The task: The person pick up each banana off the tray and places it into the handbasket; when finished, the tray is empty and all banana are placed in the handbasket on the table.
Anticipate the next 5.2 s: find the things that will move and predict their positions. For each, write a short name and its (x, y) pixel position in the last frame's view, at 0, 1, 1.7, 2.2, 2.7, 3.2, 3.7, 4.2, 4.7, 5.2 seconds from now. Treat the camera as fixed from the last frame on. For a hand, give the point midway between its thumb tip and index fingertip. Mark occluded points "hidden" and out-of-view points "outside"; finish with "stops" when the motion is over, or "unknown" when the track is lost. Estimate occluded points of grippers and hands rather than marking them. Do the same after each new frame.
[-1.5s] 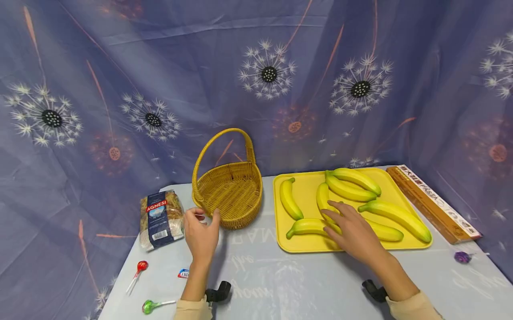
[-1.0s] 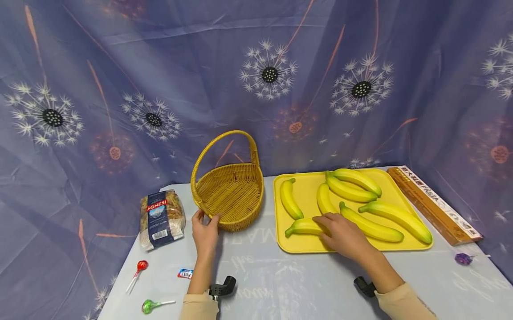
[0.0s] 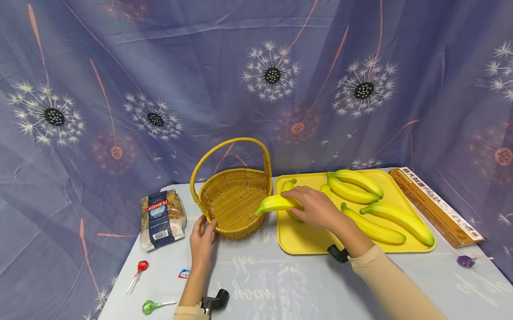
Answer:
yellow banana: (280, 203) (237, 190) (226, 188) (228, 189) (233, 189) stops
yellow banana: (288, 187) (288, 187) (288, 187) (288, 187) (288, 187) (288, 187) (292, 202) (291, 209) (289, 211) (259, 199)
right hand: (286, 205) (241, 191) (231, 188) (233, 186) (235, 188) (265, 192) (292, 198) (286, 196) (292, 199) (268, 192)

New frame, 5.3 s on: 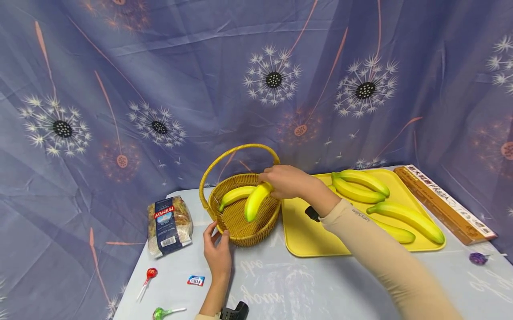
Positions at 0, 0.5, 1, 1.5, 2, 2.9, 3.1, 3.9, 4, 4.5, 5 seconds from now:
yellow banana: (256, 199) (235, 193) (232, 197) (235, 201) (245, 202) stops
yellow banana: (327, 200) (327, 200) (327, 200) (327, 200) (327, 200) (335, 215) (332, 218) (305, 212) (297, 209) (253, 193) (231, 198)
right hand: (265, 192) (248, 190) (245, 194) (245, 194) (254, 193) (332, 200) (330, 204) (309, 201) (303, 199) (266, 190) (249, 200)

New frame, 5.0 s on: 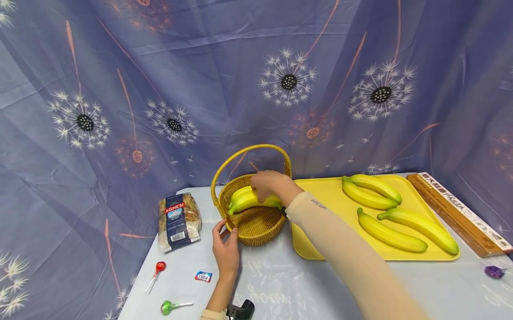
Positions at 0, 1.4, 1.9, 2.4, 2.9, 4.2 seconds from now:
yellow banana: (244, 196) (248, 212) (248, 211) (256, 210) stops
yellow banana: (390, 236) (390, 236) (390, 236) (390, 236) (390, 236) (327, 210)
right hand: (259, 200) (256, 210) (255, 207) (264, 207) (315, 210) (316, 210)

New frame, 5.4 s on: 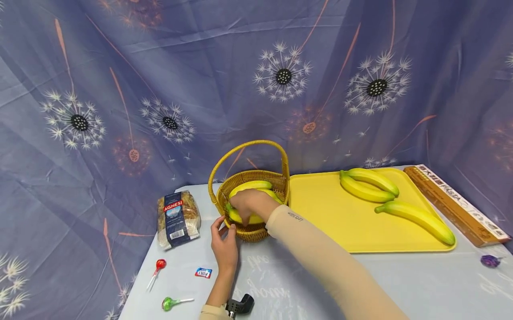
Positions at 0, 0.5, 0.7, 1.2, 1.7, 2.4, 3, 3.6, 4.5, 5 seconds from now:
yellow banana: (251, 219) (241, 224) (251, 224) stops
yellow banana: (364, 191) (364, 191) (364, 191) (364, 191) (350, 188) (334, 185) (278, 189) (244, 203) (236, 207) (236, 207)
right hand: (241, 222) (246, 227) (247, 226) (284, 201) unknown

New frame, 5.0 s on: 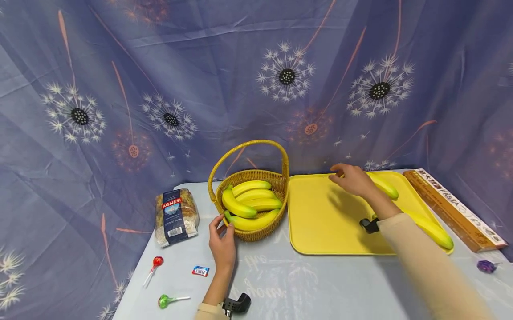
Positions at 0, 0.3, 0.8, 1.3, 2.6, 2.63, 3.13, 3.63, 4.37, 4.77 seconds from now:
yellow banana: (382, 185) (369, 178) (358, 183) (334, 183) (245, 197) (245, 197) (243, 195) (245, 198) (249, 200) (249, 200)
yellow banana: (432, 229) (432, 229) (432, 229) (432, 229) (432, 229) (432, 229) (432, 229) (432, 229) (432, 229) (407, 217)
right hand: (332, 175) (372, 178) (361, 184) (333, 184) (251, 196) (250, 196) (245, 191) (246, 194) (334, 189) (402, 215)

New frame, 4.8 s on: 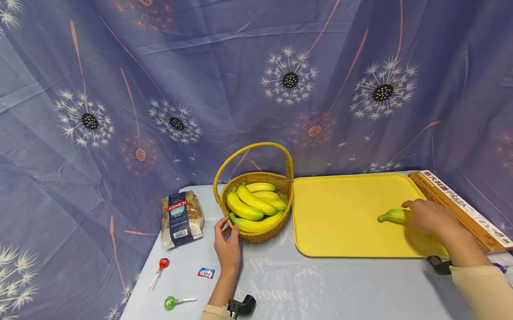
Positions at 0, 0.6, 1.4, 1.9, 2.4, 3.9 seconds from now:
yellow banana: (411, 218) (394, 217) (333, 202) (297, 198) (275, 187) (260, 195)
right hand: (407, 217) (388, 212) (330, 189) (294, 185) (273, 177) (257, 186)

